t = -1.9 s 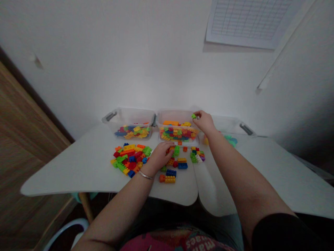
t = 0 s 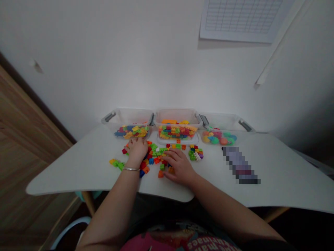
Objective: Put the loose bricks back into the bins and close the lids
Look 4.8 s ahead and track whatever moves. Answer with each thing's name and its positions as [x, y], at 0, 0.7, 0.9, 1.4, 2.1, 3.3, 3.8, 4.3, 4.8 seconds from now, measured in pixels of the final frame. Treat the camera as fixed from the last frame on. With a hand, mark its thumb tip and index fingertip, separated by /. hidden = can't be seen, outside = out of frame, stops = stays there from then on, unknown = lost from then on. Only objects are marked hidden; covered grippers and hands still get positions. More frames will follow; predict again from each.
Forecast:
pile of multicolored bricks: [154, 155] [154, 156] [154, 156] [160, 157] [166, 153] [168, 153] stops
left hand: [144, 141]/[143, 139] [137, 146]/[136, 143] [139, 144]/[137, 139] [142, 139]/[141, 133] [133, 141]/[139, 138] unknown
right hand: [163, 172]/[161, 159] [161, 176]/[159, 161] [160, 177]/[159, 161] [166, 171]/[160, 161] [148, 179]/[143, 174] [166, 168]/[162, 164] [173, 162]/[170, 157] [168, 162]/[168, 157] [172, 160]/[171, 158]

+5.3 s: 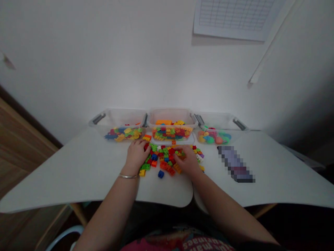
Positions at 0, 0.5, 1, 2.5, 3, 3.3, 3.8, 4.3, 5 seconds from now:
small red toy piece: [177, 153] [218, 120] hidden hidden hidden hidden hidden hidden hidden
left hand: [149, 146]/[149, 144] [149, 146]/[151, 145] [150, 146]/[151, 145] [147, 148]/[148, 147] [145, 145]/[143, 141] [150, 148]/[152, 146] [151, 149]/[149, 146] [151, 150]/[149, 147] [140, 135]/[137, 132]
right hand: [176, 153]/[174, 150] [218, 120]/[220, 121] [218, 126]/[217, 128] [193, 151]/[190, 150] stops

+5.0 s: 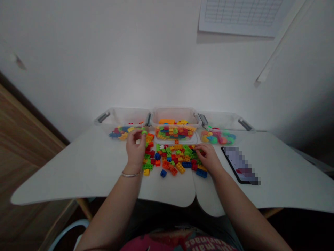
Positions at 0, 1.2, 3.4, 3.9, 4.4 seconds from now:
left hand: [144, 134]/[141, 131] [137, 122]/[138, 117] [164, 120]/[166, 116] [166, 119]/[167, 119] [164, 116]/[165, 115]
right hand: [197, 151]/[193, 151] [197, 150]/[194, 151] [203, 148]/[199, 142] unknown

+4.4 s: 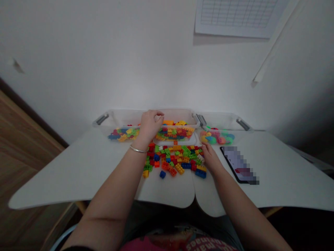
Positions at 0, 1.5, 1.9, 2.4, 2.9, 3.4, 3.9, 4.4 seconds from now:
blue brick: [157, 158] [161, 138] [146, 117] [161, 122] hidden hidden hidden hidden
left hand: [162, 118]/[163, 117] [158, 141]/[161, 135] [146, 122]/[142, 115] [160, 123]/[159, 120] [156, 123]/[156, 118] [145, 138]/[145, 138] [146, 147]/[147, 143] [141, 149]/[142, 147]

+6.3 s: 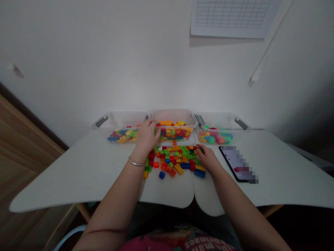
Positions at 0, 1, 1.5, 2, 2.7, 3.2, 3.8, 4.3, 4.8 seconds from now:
large yellow brick: hidden hidden hidden [146, 147] [146, 143] [158, 122] [168, 119] [171, 125] [171, 125]
left hand: [158, 129]/[160, 124] [145, 144]/[147, 144] [146, 147]/[147, 146] [139, 146]/[141, 143] [144, 148]/[143, 147] [158, 128]/[154, 123] [167, 126]/[163, 122] [163, 127]/[164, 121] [147, 152]/[142, 146]

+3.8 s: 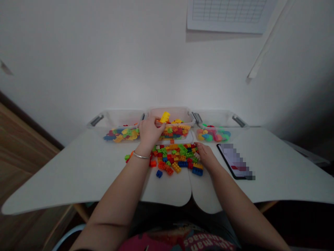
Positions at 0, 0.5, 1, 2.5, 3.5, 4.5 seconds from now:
large yellow brick: [165, 117] [168, 123] stops
orange and yellow brick: [145, 138] [145, 138] [145, 138] [148, 137] [139, 148] [150, 138]
left hand: [164, 124]/[160, 121] [160, 125]/[160, 119] [144, 151]/[139, 145] [146, 141]/[152, 136] [135, 148]/[137, 150] [150, 139]/[149, 140]

